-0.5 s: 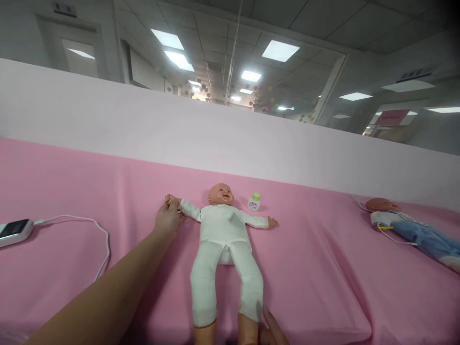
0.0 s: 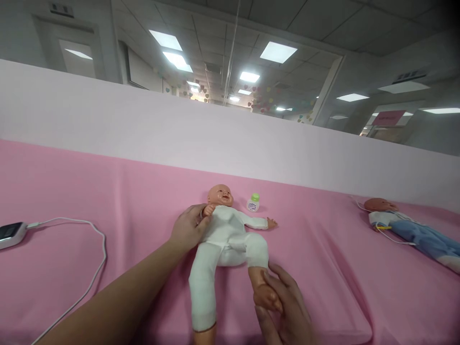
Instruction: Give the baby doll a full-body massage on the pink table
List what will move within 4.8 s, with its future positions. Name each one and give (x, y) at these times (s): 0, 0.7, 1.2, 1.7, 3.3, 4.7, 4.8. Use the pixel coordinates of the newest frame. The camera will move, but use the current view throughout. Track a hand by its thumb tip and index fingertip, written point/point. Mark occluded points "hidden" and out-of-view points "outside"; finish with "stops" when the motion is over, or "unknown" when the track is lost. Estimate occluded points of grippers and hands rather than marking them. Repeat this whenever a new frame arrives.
right hand: (261, 303)/(264, 276) (247, 290)/(251, 255) unknown

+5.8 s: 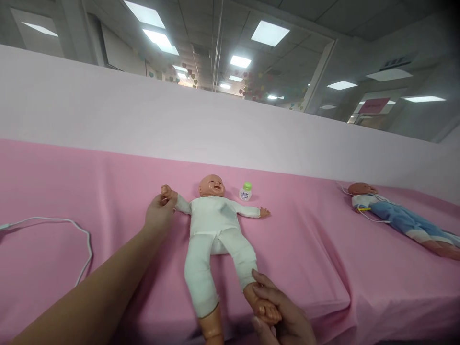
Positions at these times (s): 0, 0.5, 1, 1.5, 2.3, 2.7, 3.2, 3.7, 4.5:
left hand: (177, 196)/(175, 198) (182, 200)/(180, 200) (198, 216)/(201, 205) (173, 199)/(171, 199) (199, 213)/(199, 203) (198, 213)/(197, 204) (173, 195)/(172, 202) (198, 213)/(197, 206) (171, 197)/(169, 203)
right hand: (256, 314)/(255, 288) (254, 302)/(253, 281) (232, 262)/(229, 244) (248, 304)/(239, 277) (237, 266)/(232, 245) (234, 268)/(231, 246) (247, 320)/(239, 294) (237, 275)/(232, 252) (245, 321)/(236, 290)

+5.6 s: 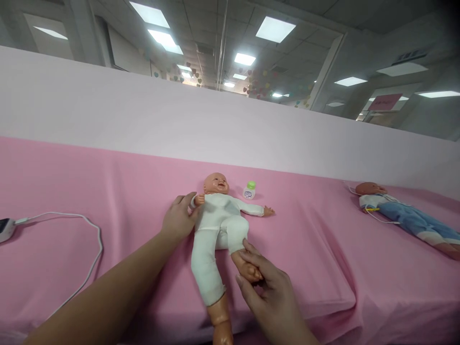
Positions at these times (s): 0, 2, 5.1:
left hand: (197, 206)/(196, 194) (223, 206)/(210, 197) unknown
right hand: (241, 279)/(237, 255) (231, 200)/(224, 204) (242, 212)/(244, 211)

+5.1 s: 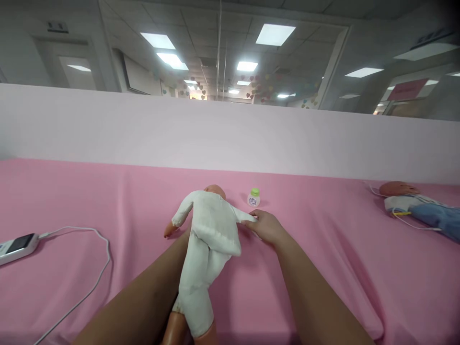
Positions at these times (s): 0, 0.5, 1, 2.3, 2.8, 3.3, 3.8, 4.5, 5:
right hand: (245, 222)/(248, 221) (240, 225)/(245, 222) (245, 216)/(241, 205) (219, 272)/(228, 277) (224, 265)/(225, 266) (220, 253)/(215, 254) (218, 244)/(213, 248) (214, 244)/(211, 233) (213, 237)/(214, 226)

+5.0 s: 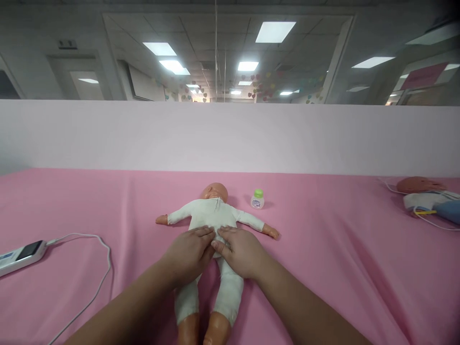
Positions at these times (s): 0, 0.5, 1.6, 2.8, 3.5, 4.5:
left hand: (215, 245)/(220, 236) (211, 235)/(218, 227) (210, 230)/(218, 222) (215, 225)/(217, 215) (216, 226)/(216, 209) (198, 213)/(203, 221)
right hand: (213, 243)/(215, 231) (219, 239)/(218, 224) (222, 233)/(214, 221) (223, 225)/(220, 211) (221, 227)/(220, 209) (224, 220)/(231, 219)

